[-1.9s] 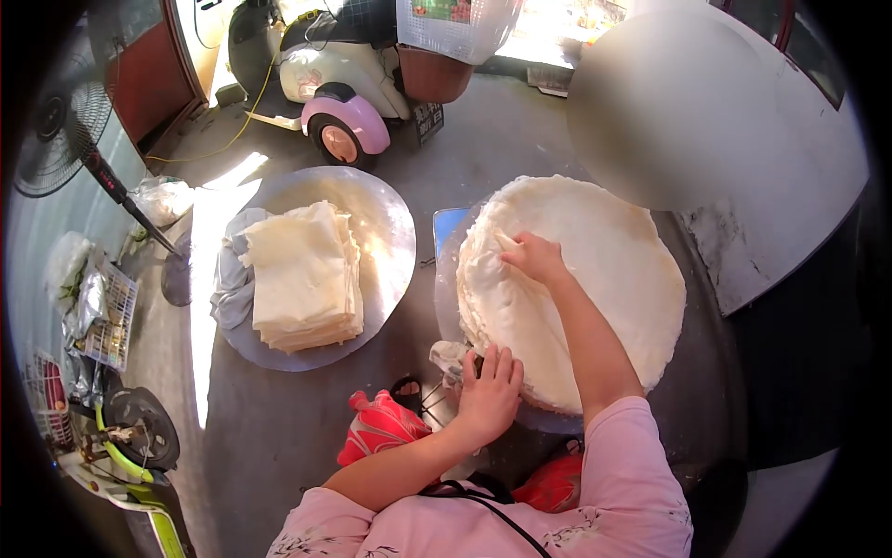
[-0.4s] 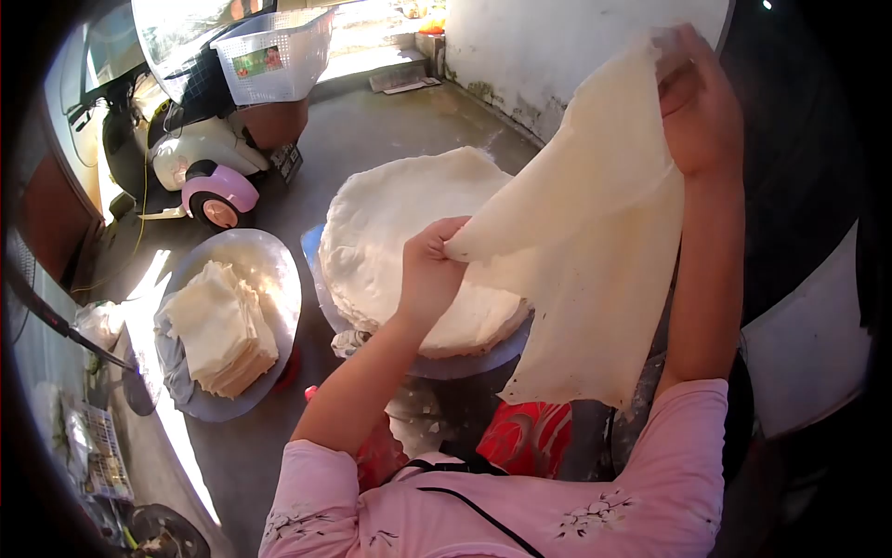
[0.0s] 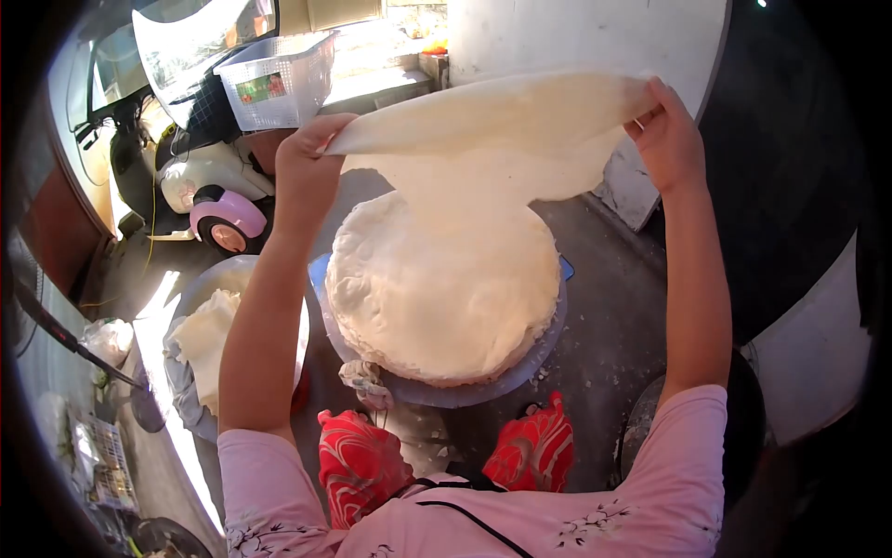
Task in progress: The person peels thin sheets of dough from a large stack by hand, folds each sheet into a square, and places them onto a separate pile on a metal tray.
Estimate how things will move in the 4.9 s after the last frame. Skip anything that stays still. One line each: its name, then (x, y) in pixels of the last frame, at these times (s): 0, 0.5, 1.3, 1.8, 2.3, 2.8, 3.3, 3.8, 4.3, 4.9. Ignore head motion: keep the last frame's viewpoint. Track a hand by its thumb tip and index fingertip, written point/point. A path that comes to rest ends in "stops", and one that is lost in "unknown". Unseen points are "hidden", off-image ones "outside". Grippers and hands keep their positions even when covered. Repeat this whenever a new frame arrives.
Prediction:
thin pale dough sheet: (488, 146) (448, 329) (410, 300) (379, 302) (427, 220) (446, 299) (438, 301) (424, 294) (415, 301) (439, 293)
left hand: (349, 145)/(360, 124) (375, 413)/(401, 397) (359, 389)/(372, 386) (248, 354)/(266, 347) (286, 238)/(295, 239) (339, 339)/(337, 339) (511, 337)/(496, 312) (445, 358)/(443, 332) (352, 336)/(349, 339) (387, 280)/(389, 281)
right hand: (657, 83)/(644, 83) (561, 345)/(560, 337) (494, 268)/(499, 281) (507, 211)/(505, 221) (590, 162)/(584, 166) (566, 302)/(564, 306) (512, 273)/(517, 276) (465, 310)/(467, 296) (443, 329)/(446, 300) (464, 288)/(462, 291)

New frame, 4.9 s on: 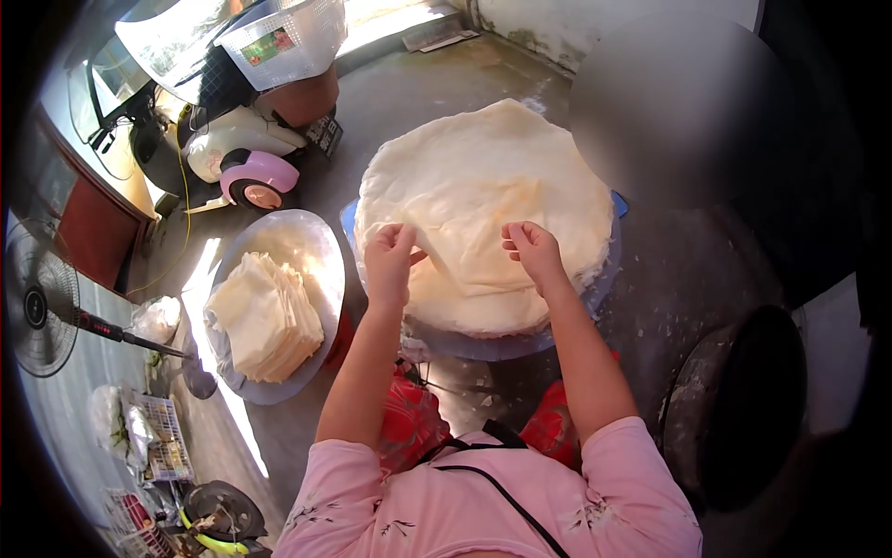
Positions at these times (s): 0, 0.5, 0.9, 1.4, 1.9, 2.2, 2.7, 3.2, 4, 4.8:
thin pale dough sheet: (474, 237) (498, 228) (493, 228) (497, 230) (502, 229) (500, 232) (489, 239) (297, 305) (248, 318) (256, 320)
left hand: (411, 226)/(415, 227) (456, 249)/(472, 229) (442, 218)/(452, 211) (459, 215)/(451, 173) (503, 247)/(496, 217) (497, 262)/(482, 223) (468, 240)/(468, 238) (248, 313)/(267, 285) (230, 339)/(230, 332) (254, 307)/(242, 290)
right hand: (503, 230)/(502, 232) (516, 261)/(516, 243) (523, 265)/(518, 247) (532, 259)/(535, 253) (535, 231)/(533, 225) (527, 266)/(524, 257) (532, 251)/(539, 233) (325, 285)/(326, 250) (268, 321)/(263, 297) (275, 369)/(256, 355)

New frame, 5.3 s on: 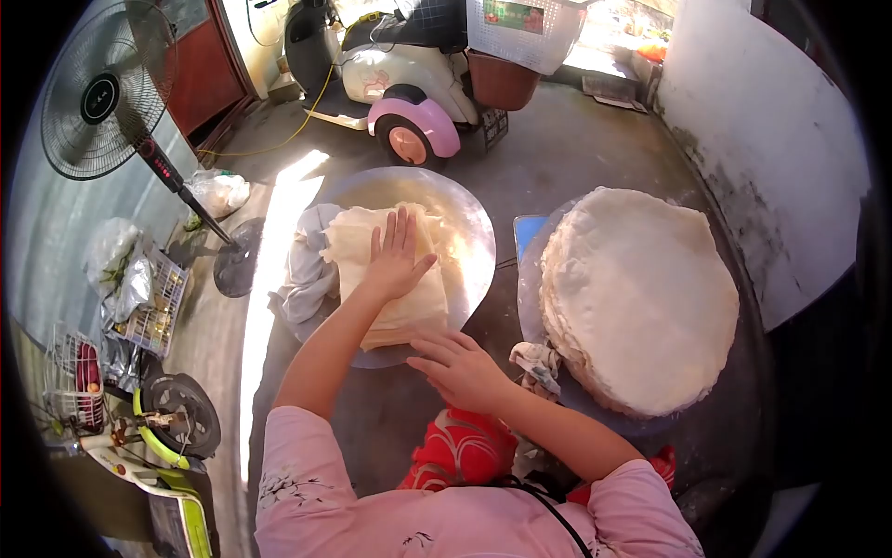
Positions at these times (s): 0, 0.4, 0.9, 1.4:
left hand: (431, 259)/(408, 218) (435, 245)/(416, 217) (536, 313)/(530, 283) (553, 330)/(549, 318)
right hand: (432, 377)/(414, 360) (530, 420)/(520, 405) (564, 447)/(557, 437) (565, 471)/(557, 458)

